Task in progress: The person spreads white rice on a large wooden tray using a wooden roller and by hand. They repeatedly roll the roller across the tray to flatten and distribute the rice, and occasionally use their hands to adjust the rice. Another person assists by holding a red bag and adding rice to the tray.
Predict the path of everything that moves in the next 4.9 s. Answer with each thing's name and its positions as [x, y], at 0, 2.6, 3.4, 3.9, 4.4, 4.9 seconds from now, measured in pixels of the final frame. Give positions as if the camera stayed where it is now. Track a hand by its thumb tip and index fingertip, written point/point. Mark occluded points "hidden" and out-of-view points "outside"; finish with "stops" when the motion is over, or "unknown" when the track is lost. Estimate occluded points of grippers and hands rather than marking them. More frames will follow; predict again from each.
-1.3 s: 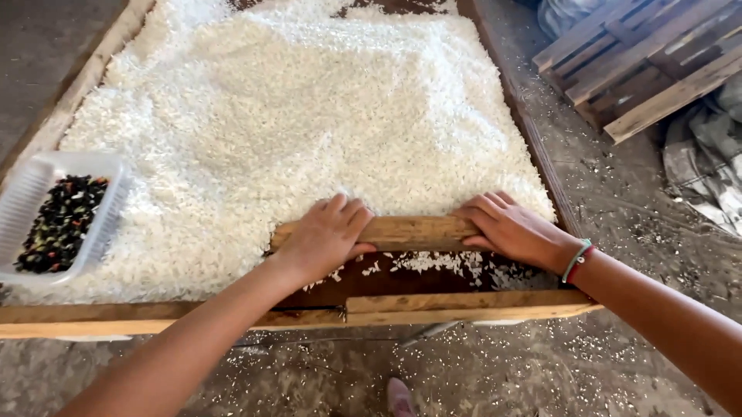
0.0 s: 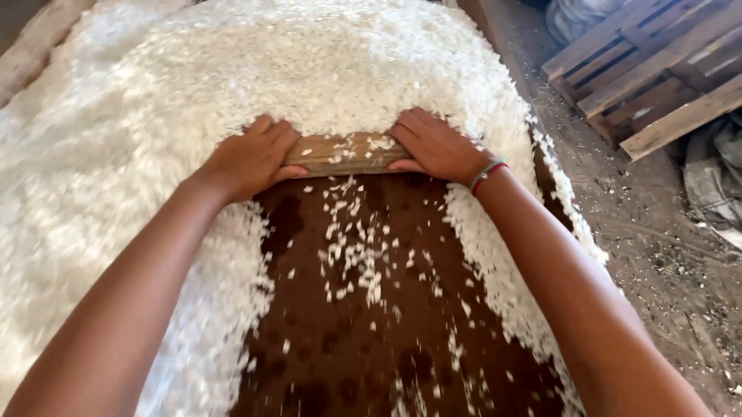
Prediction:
wooden plank: [345, 154] [165, 309] [360, 376] outside outside [388, 334]
left hand: [303, 172]/[290, 148] [137, 411]/[96, 394] outside/[325, 374] outside outside [355, 359]/[345, 319]
right hand: [385, 169]/[394, 137] [498, 131]/[457, 135] [456, 155]/[427, 138] outside outside [486, 352]/[502, 306]

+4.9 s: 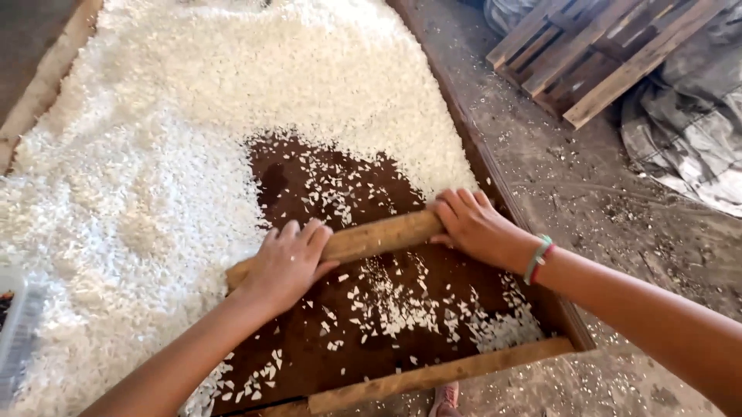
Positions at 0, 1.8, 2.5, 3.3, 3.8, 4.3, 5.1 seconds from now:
wooden plank: [357, 242] [307, 55] [220, 40] [316, 220] [333, 269] [378, 211] [346, 107]
left hand: [336, 264]/[324, 238] [292, 63]/[276, 44] [238, 42]/[223, 23] [303, 260]/[277, 241] [330, 292]/[298, 274] [363, 250]/[346, 230] [340, 120]/[320, 112]
right hand: [430, 242]/[437, 210] [352, 60]/[352, 36] [350, 65]/[352, 73] [451, 77]/[427, 63] [425, 2]/[428, 10] [461, 183]/[447, 165] [407, 104]/[401, 94]

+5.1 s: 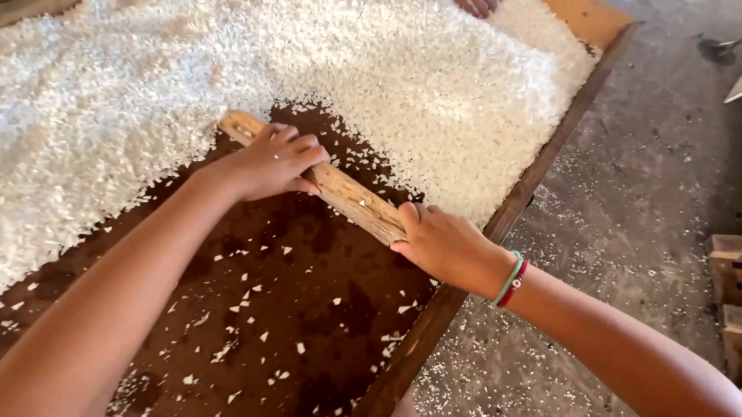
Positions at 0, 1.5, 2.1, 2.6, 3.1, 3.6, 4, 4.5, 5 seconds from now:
wooden plank: [333, 188] [415, 83] [420, 64] [366, 94] [280, 253] [302, 202] [301, 225] [371, 161] [409, 107]
left hand: [317, 193]/[313, 167] [413, 97]/[402, 75] [415, 74]/[407, 52] [373, 111]/[361, 79] [267, 268]/[258, 237] [287, 204]/[287, 208] [285, 236]/[279, 237] [364, 178]/[355, 162] [407, 124]/[401, 101]
right hand: [399, 246]/[413, 227] [485, 96]/[486, 80] [481, 68]/[482, 48] [470, 103]/[469, 79] [395, 277]/[391, 250] [413, 240]/[412, 220] [407, 260]/[398, 242] [474, 188]/[467, 176] [497, 115]/[491, 105]

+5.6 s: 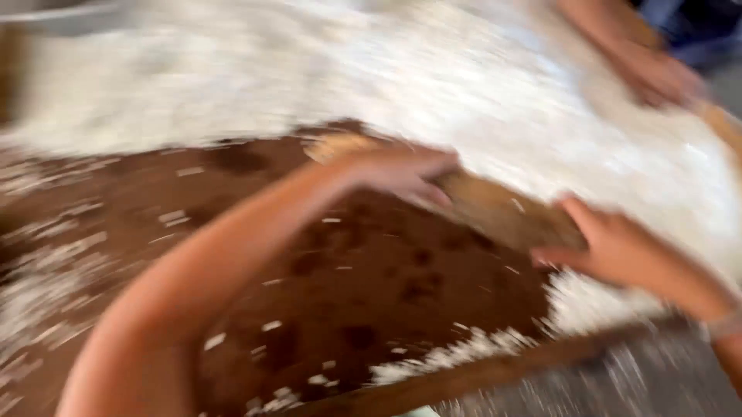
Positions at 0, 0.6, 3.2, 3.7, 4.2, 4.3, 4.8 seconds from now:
wooden plank: [452, 192] [282, 245] [422, 160] [139, 167] [93, 200] [69, 189] [50, 145]
clear plastic tub of dark bits: hidden [96, 2] [96, 2] [110, 4] [126, 23] [144, 68] [52, 293]
left hand: [449, 206]/[446, 182] outside outside [48, 21]/[47, 13] [35, 14]/[43, 8] [52, 51]/[56, 46] outside/[19, 192]
right hand: [535, 259]/[554, 232] [337, 308]/[360, 284] [404, 177]/[433, 172] [105, 196]/[132, 184] [27, 252]/[74, 210] outside/[20, 207] outside

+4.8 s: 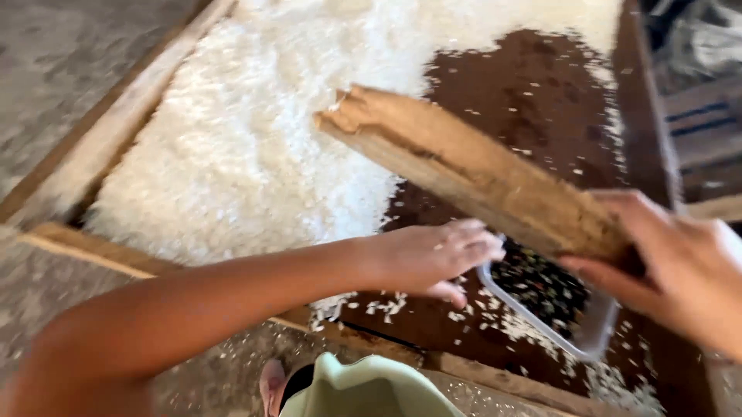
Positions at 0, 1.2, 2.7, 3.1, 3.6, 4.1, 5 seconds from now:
wooden plank: [504, 191] [273, 248] [418, 67] [440, 25] [450, 26] [392, 58] [267, 262]
clear plastic tub of dark bits: [551, 287] [540, 272] stops
left hand: [458, 311]/[493, 261] [184, 242]/[200, 217] [362, 49]/[366, 43] [393, 2]/[395, 12] [394, 2]/outside [341, 20]/[353, 6] [189, 251]/[213, 231]
right hand: [573, 270]/[583, 202] [255, 270]/[268, 231] [403, 72]/[419, 66] [422, 29]/[442, 24] [444, 27]/[449, 15] [400, 60]/[408, 63] [252, 270]/[274, 256]

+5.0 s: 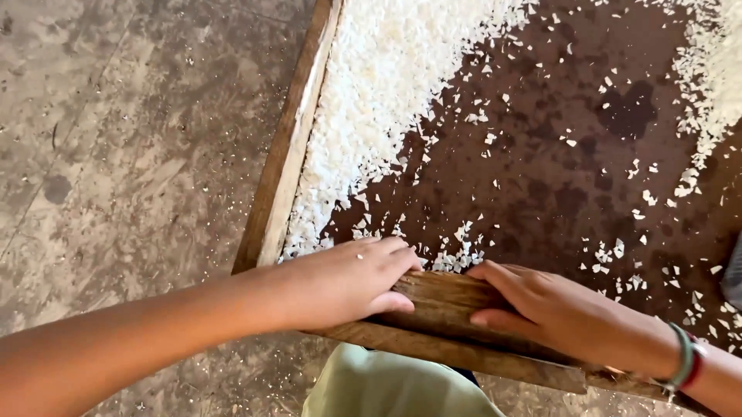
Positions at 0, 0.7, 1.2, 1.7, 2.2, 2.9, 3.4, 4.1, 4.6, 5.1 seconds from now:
wooden plank: [493, 313] [492, 308] [492, 308] [486, 308] [484, 311] [480, 257] [514, 138] outside outside [515, 233]
left hand: [411, 312]/[412, 275] [414, 304]/[409, 276] [414, 304]/[416, 265] [418, 312]/[418, 277] [401, 329]/[408, 286] [367, 266]/[412, 234] [427, 139]/[437, 104] outside outside [416, 237]/[423, 208]
right hand: [472, 320]/[469, 289] [478, 323]/[479, 286] [485, 332]/[482, 288] [478, 344]/[484, 288] [466, 347]/[473, 295] [453, 279]/[474, 231] [484, 150]/[507, 116] outside outside [478, 243]/[487, 212]

